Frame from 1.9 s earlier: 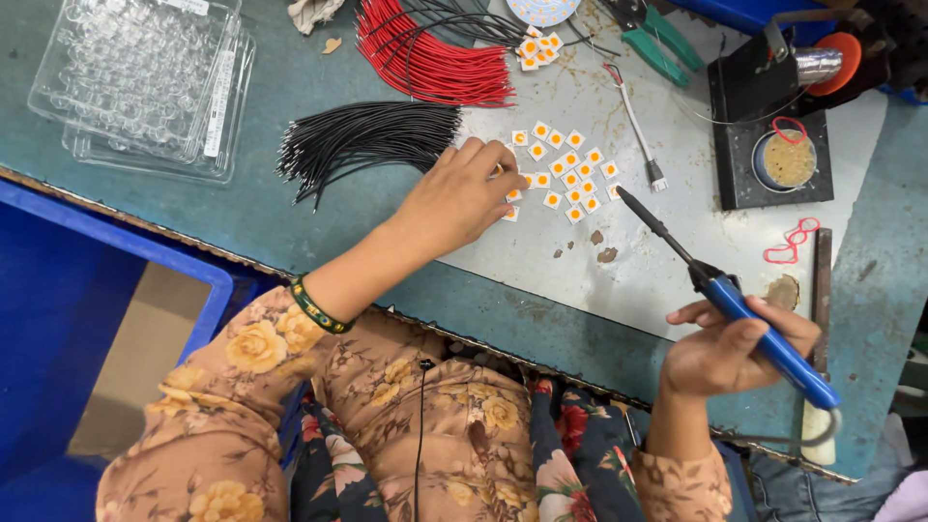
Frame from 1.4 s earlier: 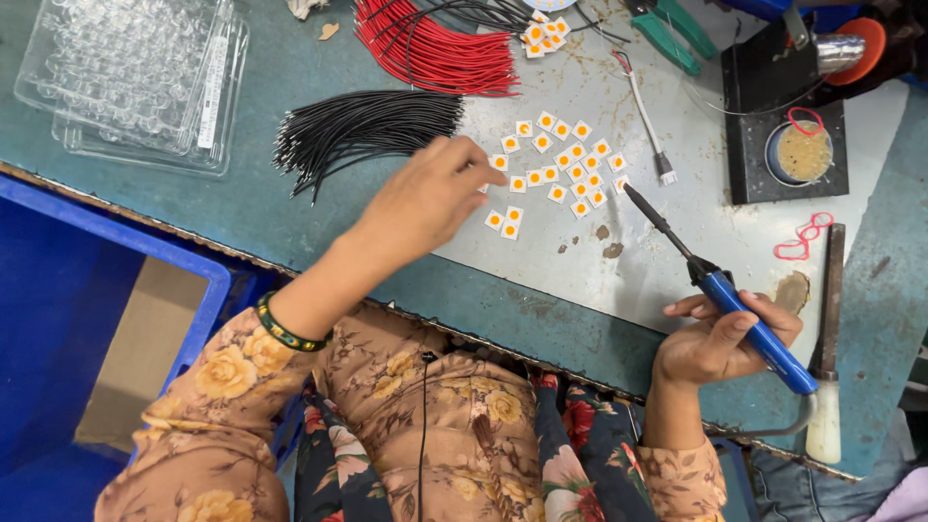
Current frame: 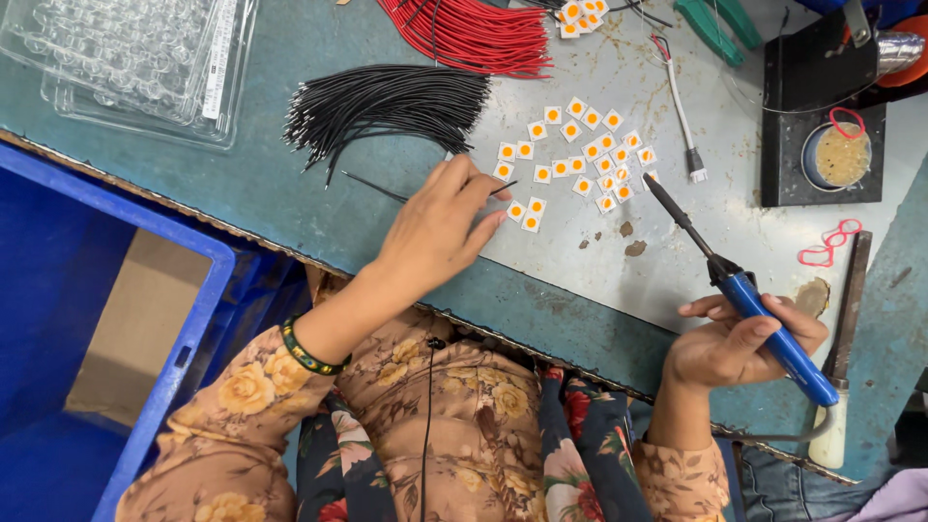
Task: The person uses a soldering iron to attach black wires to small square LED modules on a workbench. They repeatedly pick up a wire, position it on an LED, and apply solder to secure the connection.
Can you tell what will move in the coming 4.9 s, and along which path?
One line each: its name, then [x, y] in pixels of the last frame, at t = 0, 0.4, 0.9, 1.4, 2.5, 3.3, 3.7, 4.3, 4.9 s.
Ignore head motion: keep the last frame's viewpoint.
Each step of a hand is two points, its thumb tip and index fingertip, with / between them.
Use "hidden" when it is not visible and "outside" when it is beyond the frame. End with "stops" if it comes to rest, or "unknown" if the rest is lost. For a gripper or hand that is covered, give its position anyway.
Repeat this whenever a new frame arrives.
blue soldering iron: [738, 289] [739, 289] [729, 310] [716, 298] [641, 330] [630, 328] [620, 331] [640, 333] [671, 316]
square white and orange LED module: [516, 212] [519, 239] [534, 248] [540, 255] stops
short black wire: [428, 204] [433, 222] [444, 212] [449, 237] [441, 223] stops
left hand: [499, 219]/[500, 194] [516, 249]/[508, 226] [518, 235]/[525, 215] [519, 268]/[522, 255] [510, 256]/[513, 251] [510, 256]/[511, 253] [503, 253]/[508, 250] stops
right hand: [783, 321]/[786, 301] [781, 325]/[781, 302] [771, 341]/[774, 321] [753, 335]/[757, 313] [658, 360]/[676, 333] [645, 346]/[665, 327] [625, 350]/[646, 334] [654, 351]/[673, 334] [689, 348]/[719, 322]

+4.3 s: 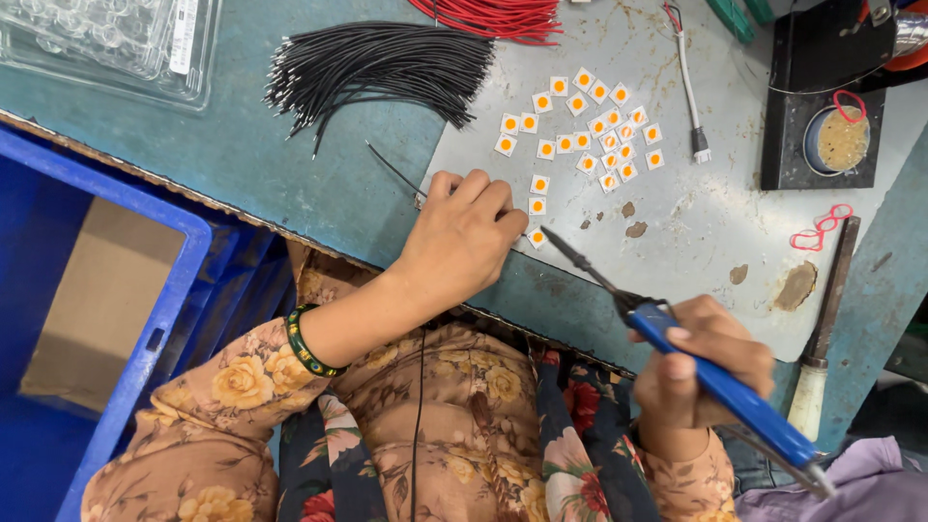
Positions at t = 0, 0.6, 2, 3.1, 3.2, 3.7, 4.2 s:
blue soldering iron: [657, 328] [686, 308] [738, 257] [725, 255] [729, 256] [735, 269] [696, 324]
short black wire: hidden hidden hidden [484, 189] [486, 191] [478, 196] [474, 206]
left hand: [504, 233]/[506, 232] [506, 234]/[510, 230] [474, 74]/[477, 35] [537, 217]/[520, 191] [536, 217]/[521, 192] [509, 203]/[510, 199] [511, 214]/[515, 206]
right hand: [674, 348]/[691, 329] [706, 343]/[734, 316] [753, 299]/[765, 272] [748, 290]/[756, 265] [752, 288]/[761, 263] [785, 292]/[785, 263] [734, 365]/[743, 332]

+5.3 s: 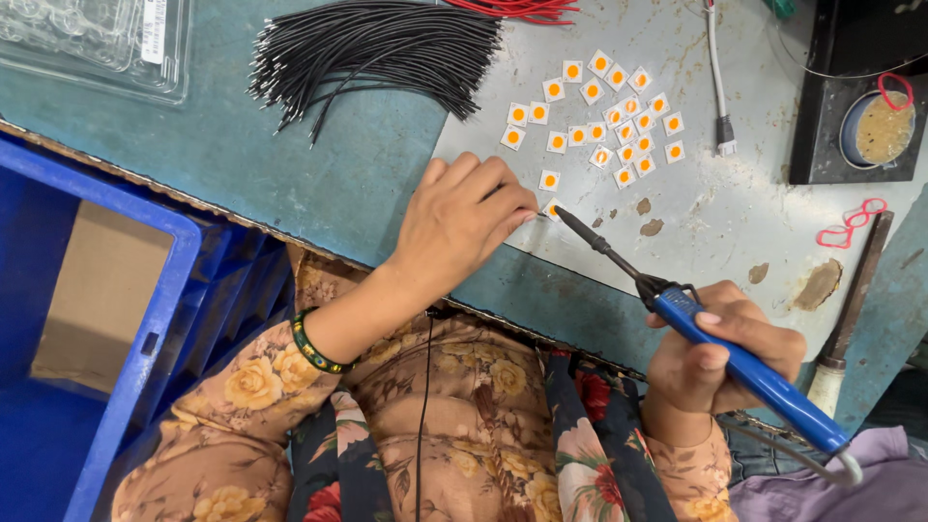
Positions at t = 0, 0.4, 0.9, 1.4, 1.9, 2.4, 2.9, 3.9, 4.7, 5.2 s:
blue soldering iron: [679, 309] [682, 311] [682, 311] [681, 311] [668, 307] [663, 304] [656, 299] [684, 304] [744, 256] [756, 253]
left hand: [528, 216]/[524, 208] [526, 214]/[522, 208] [525, 214]/[522, 207] [526, 214]/[523, 208] [528, 214]/[524, 207] [528, 214]/[523, 205] [526, 213]/[521, 206] [525, 212]/[522, 203] outside unknown
right hand: [709, 355]/[730, 319] [714, 356]/[736, 322] [715, 357]/[739, 321] [719, 359]/[739, 323] [700, 349]/[720, 315] [694, 345]/[711, 313] [682, 327]/[704, 304] [725, 342]/[755, 309] [752, 299]/[769, 272] [759, 294]/[774, 267]

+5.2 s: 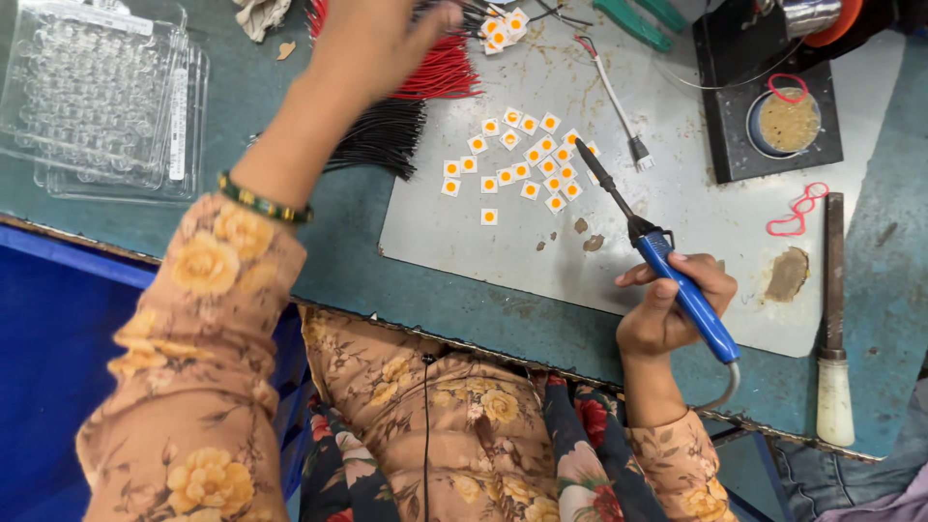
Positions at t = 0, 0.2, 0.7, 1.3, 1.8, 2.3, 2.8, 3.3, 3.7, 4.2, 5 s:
square white and orange LED module: [489, 216] [489, 216] [482, 219] [483, 235] [484, 237] [480, 241] [485, 249] stops
square white and orange LED module: [489, 184] [489, 184] [489, 184] [489, 184] [489, 184] [489, 184] [489, 184] [471, 191] [470, 236] [464, 223] [464, 223]
right hand: [662, 287]/[683, 262] [662, 281]/[681, 255] [663, 265]/[681, 237] [661, 267]/[678, 241] [664, 270]/[680, 246] [664, 271]/[681, 246] [662, 276]/[676, 250] [663, 273]/[681, 245] [667, 274]/[682, 247] [670, 271]/[689, 246] [670, 271]/[689, 247]

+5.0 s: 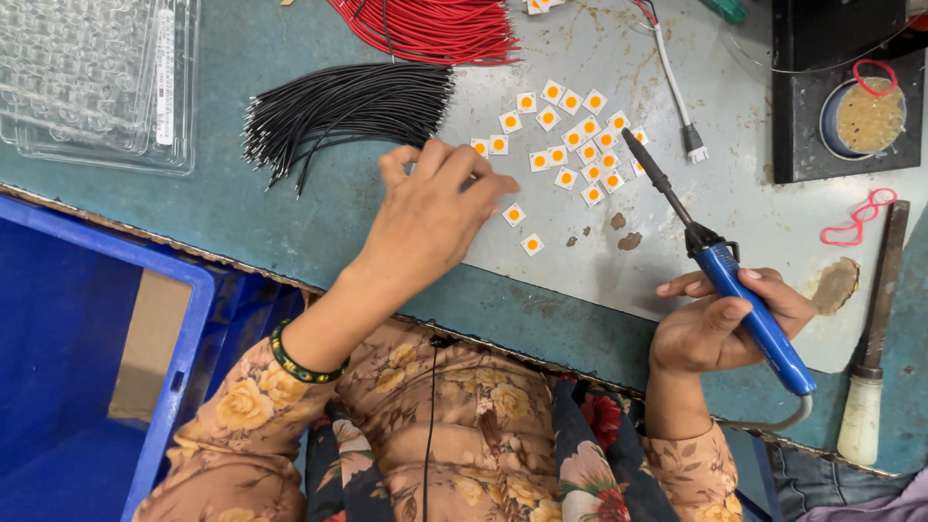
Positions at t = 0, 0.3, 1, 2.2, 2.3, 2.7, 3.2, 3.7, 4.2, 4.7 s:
blue soldering iron: [718, 264] [718, 264] [722, 265] [730, 264] [727, 261] [727, 256] [709, 303] [657, 331] [640, 323] [634, 319]
square white and orange LED module: [513, 215] [529, 212] hidden [547, 221] stops
short black wire: hidden hidden hidden hidden hidden [398, 148] [426, 230] [425, 245] stops
left hand: [498, 211]/[507, 193] [522, 226]/[522, 203] [531, 240]/[529, 217] [424, 128]/[426, 111] [421, 127]/[422, 112] [452, 161]/[456, 145] [498, 254]/[495, 243] [497, 258]/[496, 249] stops
right hand: [749, 298]/[766, 267] [750, 299]/[766, 270] [742, 308]/[756, 279] [751, 298]/[760, 274] [748, 296]/[758, 270] [749, 293]/[762, 266] [744, 348]/[759, 317] [691, 372]/[710, 336] [665, 358]/[688, 325] [659, 357]/[682, 325]

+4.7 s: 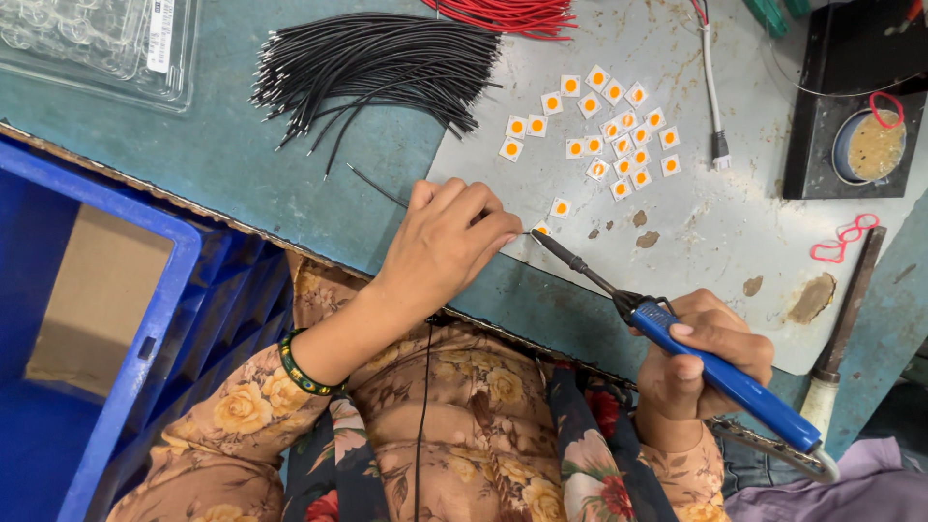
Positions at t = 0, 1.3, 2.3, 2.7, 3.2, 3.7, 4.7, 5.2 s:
blue soldering iron: [655, 322] [623, 328] [621, 322] [616, 321] [735, 309] [707, 281] [741, 288] [724, 281]
short black wire: [432, 216] [428, 218] [427, 217] [428, 216] [427, 214] [432, 214] outside hidden
left hand: [507, 239]/[514, 232] [510, 240]/[509, 232] [508, 239]/[506, 230] [508, 238]/[504, 229] [508, 235]/[507, 227] [510, 234]/[509, 225] outside [445, 109]/[445, 88]
right hand: [686, 365]/[698, 331] [645, 355]/[668, 335] [638, 346]/[660, 328] [635, 339]/[654, 327] [756, 358]/[783, 324] [716, 318]/[734, 292] [756, 334]/[764, 299] [742, 323]/[750, 287]

